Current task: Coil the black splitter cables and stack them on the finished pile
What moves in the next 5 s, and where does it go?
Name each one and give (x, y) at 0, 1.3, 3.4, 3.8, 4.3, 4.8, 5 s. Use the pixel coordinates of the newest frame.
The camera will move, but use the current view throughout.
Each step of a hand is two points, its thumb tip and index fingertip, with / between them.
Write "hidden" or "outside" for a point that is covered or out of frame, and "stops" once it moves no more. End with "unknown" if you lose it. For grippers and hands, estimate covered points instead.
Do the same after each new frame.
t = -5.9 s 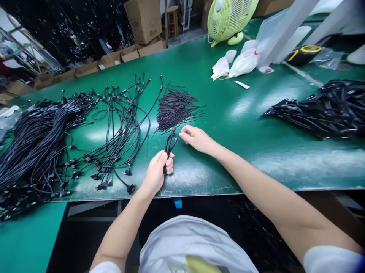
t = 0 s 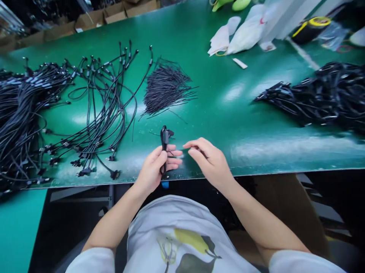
black splitter cable: (165, 149) (156, 149) (168, 167) (180, 167) (180, 169) (182, 164) (182, 161)
left hand: (171, 151)/(176, 147) (150, 142)/(164, 140) (167, 167)/(166, 179) (174, 177)/(176, 188) (174, 207)/(167, 191) (167, 183)/(172, 183) (173, 179)/(175, 176)
right hand: (188, 151)/(182, 153) (163, 172)/(155, 169) (173, 158)/(182, 153) (194, 130)/(185, 143) (194, 133)/(191, 147) (187, 136)/(193, 145) (196, 130)/(195, 141)

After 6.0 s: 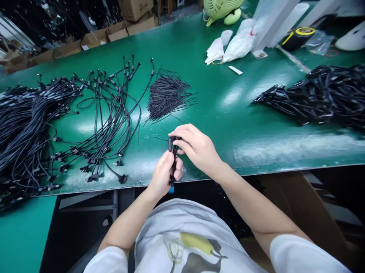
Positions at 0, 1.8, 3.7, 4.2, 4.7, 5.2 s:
black splitter cable: hidden hidden (21, 107) (107, 168) (87, 155) (124, 141)
left hand: (174, 150)/(181, 154) (108, 147)/(106, 141) outside (113, 188)/(124, 190) (46, 183)/(61, 174) (99, 159)/(111, 154)
right hand: (177, 139)/(168, 136) (206, 104)/(204, 101) unknown

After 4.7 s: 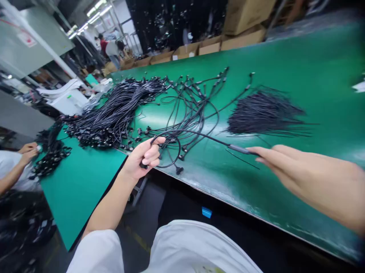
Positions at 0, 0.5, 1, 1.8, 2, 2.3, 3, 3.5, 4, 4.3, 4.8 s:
black splitter cable: (180, 136) (212, 139) (213, 140) (247, 167) (243, 173) (259, 183) (252, 183) (235, 178) (254, 193) (271, 207) (234, 164)
left hand: (152, 142)/(160, 141) (188, 144)/(197, 145) (185, 136)/(195, 135) (230, 155)/(236, 173) (221, 153)/(220, 172) (240, 170)/(244, 190) (240, 172)/(240, 188) (237, 180)/(240, 192) (256, 211)/(248, 219) (266, 204)/(266, 220) (244, 168)/(244, 175)
right hand: (261, 163)/(249, 153) (277, 175)/(263, 165) (286, 186)/(275, 181) (269, 158)/(258, 167) (270, 166)/(260, 179) (288, 159)/(274, 176) (264, 165)/(256, 165) (253, 169)/(235, 166) (255, 171)/(247, 171) (290, 166)/(275, 176) (272, 171)/(269, 158)

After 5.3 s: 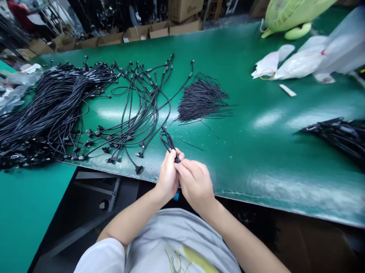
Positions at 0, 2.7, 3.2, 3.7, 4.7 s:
black splitter cable: (170, 146) hidden (182, 176) (185, 155) (180, 155)
right hand: (181, 168)/(176, 161) (190, 190)/(189, 185) (194, 179)/(195, 176) (210, 166)/(203, 151) (202, 146)/(203, 147)

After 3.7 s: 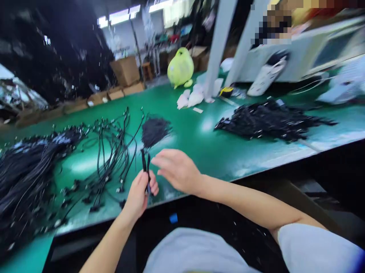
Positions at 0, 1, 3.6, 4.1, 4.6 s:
black splitter cable: (147, 173) (149, 176) hidden (163, 182) (164, 167)
left hand: (151, 175)/(154, 185) (151, 175)/(156, 178) unknown
right hand: (159, 173)/(152, 165) (166, 164)/(167, 165) (169, 160)/(170, 165) (166, 177)/(169, 182) (178, 164)/(175, 169)

